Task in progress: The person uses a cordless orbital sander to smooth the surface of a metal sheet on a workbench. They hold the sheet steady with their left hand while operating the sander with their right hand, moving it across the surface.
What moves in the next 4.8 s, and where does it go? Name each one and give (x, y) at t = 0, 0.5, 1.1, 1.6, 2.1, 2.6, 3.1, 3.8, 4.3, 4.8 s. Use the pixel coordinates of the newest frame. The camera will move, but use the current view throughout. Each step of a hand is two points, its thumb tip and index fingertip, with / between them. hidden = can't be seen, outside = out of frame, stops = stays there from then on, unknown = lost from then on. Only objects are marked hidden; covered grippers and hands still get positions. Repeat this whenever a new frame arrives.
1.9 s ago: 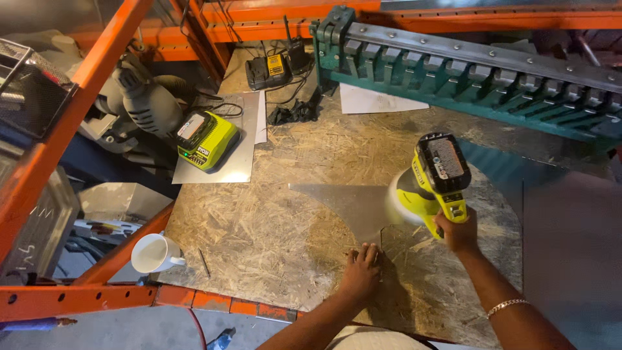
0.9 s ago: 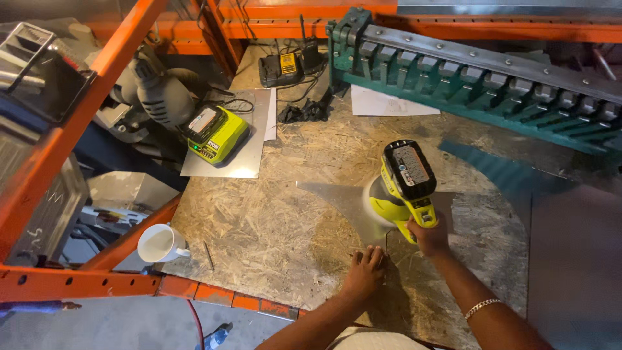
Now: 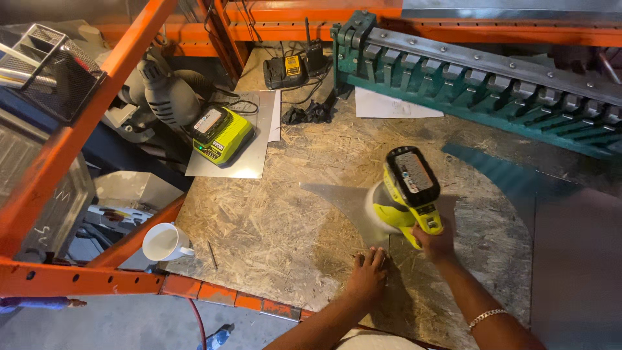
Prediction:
yellow-green cordless orbital sander: (404, 195) (445, 196) (427, 194) (382, 188) (330, 172) (339, 175) (405, 189) (452, 191) (423, 190) (362, 180)
curved-cut metal sheet: (363, 204) (376, 208) (373, 207) (369, 224) (389, 206) (393, 204) (365, 205) (377, 206) (374, 207) (408, 206)
left hand: (385, 283)/(384, 271) (385, 284)/(387, 259) (388, 280)/(386, 265) (389, 283)/(390, 260) (390, 274)/(390, 261) (390, 279)/(394, 256) (391, 273)/(389, 262) (387, 278)/(390, 257) (388, 277)/(391, 257) (387, 275)/(389, 262)
right hand: (410, 229)/(414, 230) (448, 229)/(453, 232) (432, 228)/(436, 230) (392, 221)/(396, 221) (342, 202)/(346, 199) (352, 204)/(355, 203) (410, 223)/(414, 222) (451, 226)/(454, 227) (424, 226)/(428, 226) (371, 214)/(376, 215)

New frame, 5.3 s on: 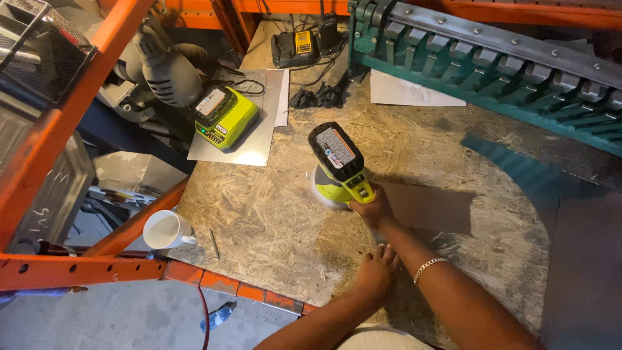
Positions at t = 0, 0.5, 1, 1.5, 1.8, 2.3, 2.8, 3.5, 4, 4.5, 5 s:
yellow-green cordless orbital sander: (339, 167) (384, 181) (447, 189) (468, 196) (439, 192) (380, 183) (340, 166) (389, 180) (459, 195) (454, 198) (400, 186)
curved-cut metal sheet: (397, 200) (425, 203) (385, 203) (387, 204) (381, 202) (424, 203) (398, 202) (430, 202) (387, 204) (386, 205) (360, 196)
right hand: (349, 202)/(354, 201) (392, 215)/(397, 217) (445, 226)/(449, 227) (462, 233)/(466, 233) (438, 230)/(442, 231) (387, 218)/(393, 218) (351, 201)/(355, 201) (394, 216)/(398, 216) (456, 231)/(461, 231) (452, 234)/(457, 237) (406, 221)/(410, 221)

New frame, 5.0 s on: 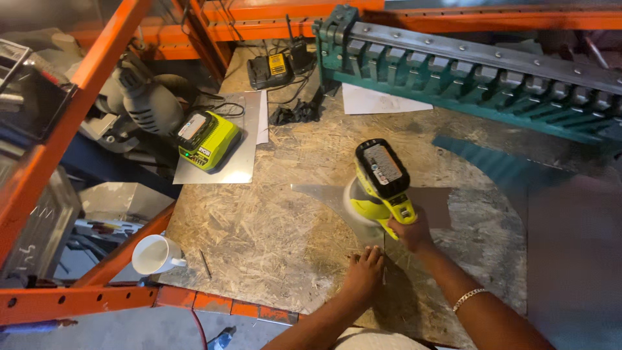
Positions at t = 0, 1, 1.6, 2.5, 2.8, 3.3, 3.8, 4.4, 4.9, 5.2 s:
yellow-green cordless orbital sander: (378, 187) (317, 174) (394, 185) (435, 190) (403, 189) (349, 183) (363, 186) (426, 186) (438, 191) (415, 189)
curved-cut metal sheet: (342, 201) (377, 202) (355, 204) (368, 206) (359, 204) (398, 202) (406, 202) (365, 204) (369, 206) (363, 204)
right hand: (387, 219)/(391, 220) (331, 207)/(332, 205) (399, 218)/(402, 216) (436, 224)/(439, 222) (407, 224)/(412, 225) (358, 217)/(361, 214) (372, 220)/(379, 218) (427, 221)/(432, 223) (438, 225)/(441, 231) (418, 225)/(423, 228)

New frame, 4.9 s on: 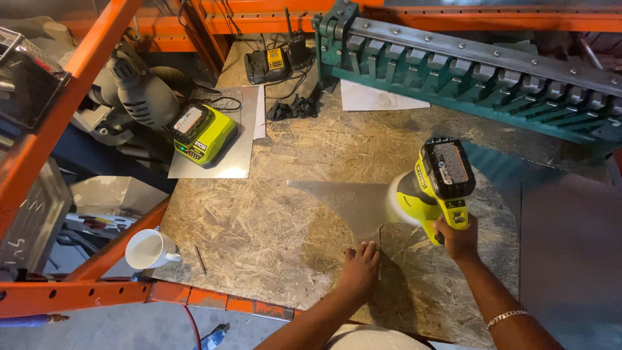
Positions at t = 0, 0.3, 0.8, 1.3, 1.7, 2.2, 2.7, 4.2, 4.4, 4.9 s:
yellow-green cordless orbital sander: (434, 188) (412, 186) (375, 186) (350, 176) (356, 183) (352, 178) (334, 171) (414, 182) (410, 185) (388, 175)
curved-cut metal sheet: (365, 202) (360, 201) (338, 198) (398, 198) (401, 199) (399, 197) (387, 198) (354, 191) (353, 190) (343, 184)
left hand: (379, 275)/(377, 251) (379, 280)/(377, 249) (378, 273)/(377, 251) (375, 266)/(378, 251) (373, 268)/(376, 257) (371, 270)/(374, 251) (370, 268)/(372, 253) (356, 260)/(360, 239) (355, 260)/(356, 248) (363, 261)/(366, 240)
right hand: (434, 221)/(438, 227) (415, 221)/(420, 225) (381, 219)/(387, 222) (358, 211)/(362, 214) (361, 219)/(365, 217) (355, 214)/(357, 214) (340, 206)/(343, 207) (413, 216)/(414, 217) (408, 219)/(411, 219) (387, 210)/(391, 208)

